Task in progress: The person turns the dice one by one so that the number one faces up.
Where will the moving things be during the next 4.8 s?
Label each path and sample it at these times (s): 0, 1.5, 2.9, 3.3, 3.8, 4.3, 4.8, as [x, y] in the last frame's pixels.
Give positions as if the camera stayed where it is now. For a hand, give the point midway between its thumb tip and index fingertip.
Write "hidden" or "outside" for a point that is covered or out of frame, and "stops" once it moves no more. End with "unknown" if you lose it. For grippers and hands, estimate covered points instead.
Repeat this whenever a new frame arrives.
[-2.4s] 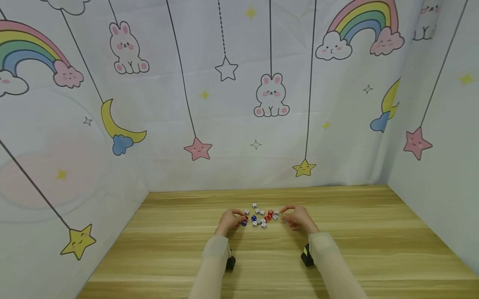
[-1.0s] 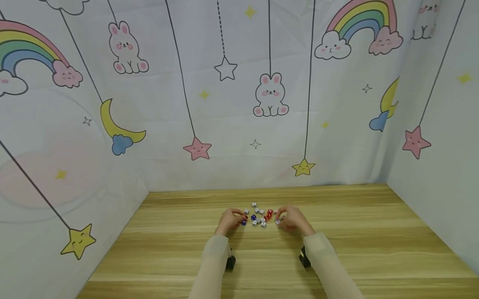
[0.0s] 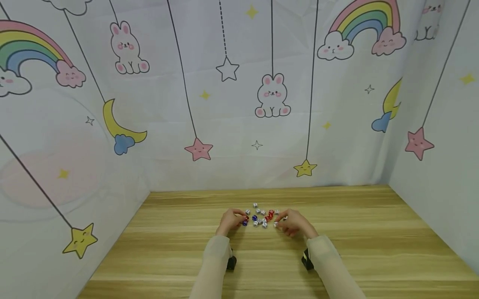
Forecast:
white die: [276, 224] [277, 224] [292, 218] stops
right hand: [271, 222] [272, 222] [287, 217] [285, 218] [283, 216] [279, 208] [274, 208]

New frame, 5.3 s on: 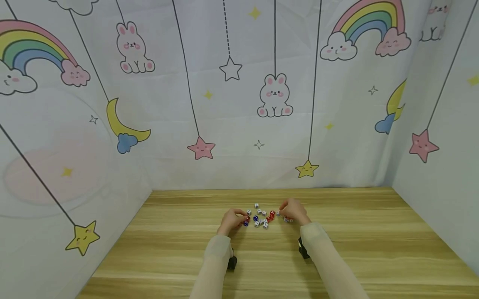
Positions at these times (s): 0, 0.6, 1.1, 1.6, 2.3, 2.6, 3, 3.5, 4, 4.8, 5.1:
white die: [278, 213] [278, 213] [278, 214] [277, 227] stops
right hand: [275, 211] [275, 211] [275, 214] [275, 226] stops

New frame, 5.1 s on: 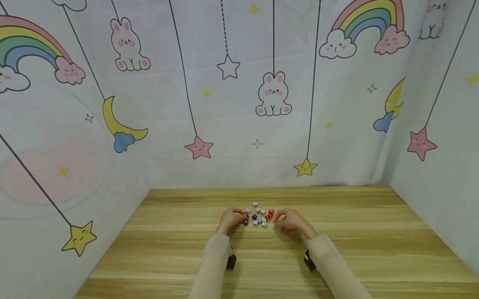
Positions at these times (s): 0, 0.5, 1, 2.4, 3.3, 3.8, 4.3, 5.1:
white die: [275, 225] [276, 227] [276, 229] [278, 226] [278, 230] [277, 230] [281, 227] [294, 216]
right hand: [270, 223] [271, 227] [272, 229] [272, 224] [272, 226] [272, 228] [277, 226] [290, 217]

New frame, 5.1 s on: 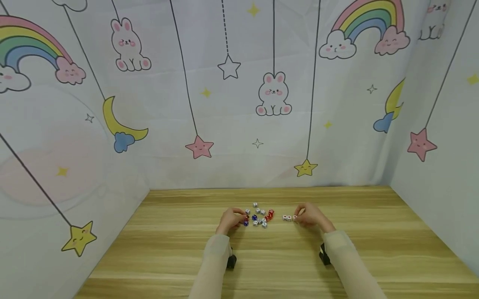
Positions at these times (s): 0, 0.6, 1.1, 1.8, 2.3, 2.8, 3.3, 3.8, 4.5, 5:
red die: [271, 212] [271, 212] [271, 212] [271, 212] [271, 212] [272, 213] [274, 217] [277, 218] [276, 217] [280, 226]
right hand: [291, 217] [288, 217] [283, 213] [265, 220] [267, 210] [267, 213] [268, 212] [270, 214] [273, 218] [277, 227]

